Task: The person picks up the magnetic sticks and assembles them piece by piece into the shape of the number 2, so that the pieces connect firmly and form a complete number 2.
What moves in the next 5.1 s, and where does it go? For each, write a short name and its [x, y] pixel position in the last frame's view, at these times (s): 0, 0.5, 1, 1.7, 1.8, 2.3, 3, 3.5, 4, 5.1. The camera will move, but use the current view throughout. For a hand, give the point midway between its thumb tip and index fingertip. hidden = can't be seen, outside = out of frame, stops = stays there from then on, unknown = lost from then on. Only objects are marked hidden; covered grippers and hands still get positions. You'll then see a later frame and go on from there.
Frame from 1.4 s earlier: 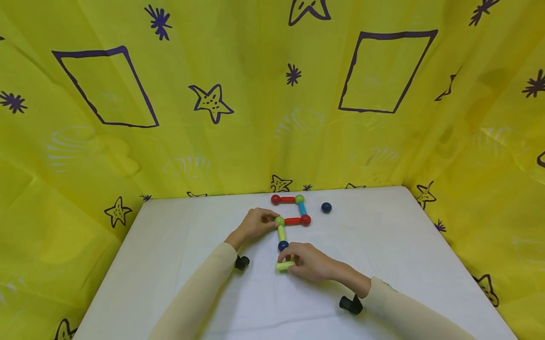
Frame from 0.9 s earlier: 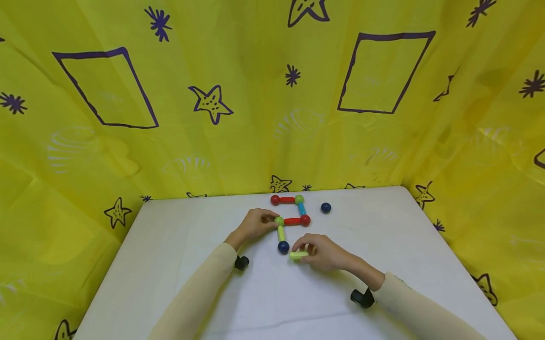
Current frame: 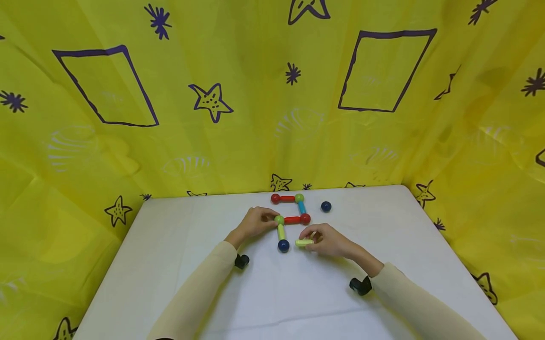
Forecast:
dark blue magnetic ball: [326, 206] [326, 206] [326, 206] [326, 206] [326, 206] [326, 206] [326, 206] [326, 206] [327, 207] [318, 232]
right hand: [307, 246] [302, 246] [302, 246] [302, 247] [302, 247] [317, 221] [329, 209] [326, 209] [329, 210] [321, 236]

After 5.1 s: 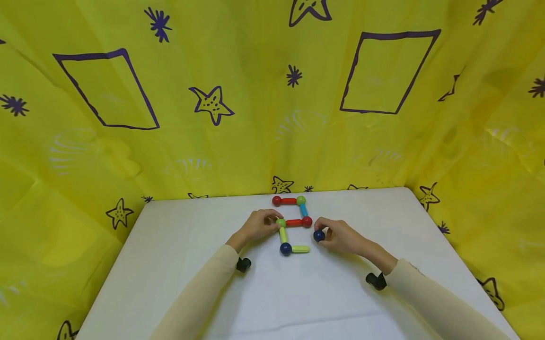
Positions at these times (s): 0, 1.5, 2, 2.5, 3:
dark blue magnetic ball: [319, 235] [319, 245] [318, 245] stops
left hand: [286, 224] [303, 233] [311, 247] [308, 251] [307, 249]
right hand: [322, 239] [321, 247] [321, 247] [320, 248] [317, 250]

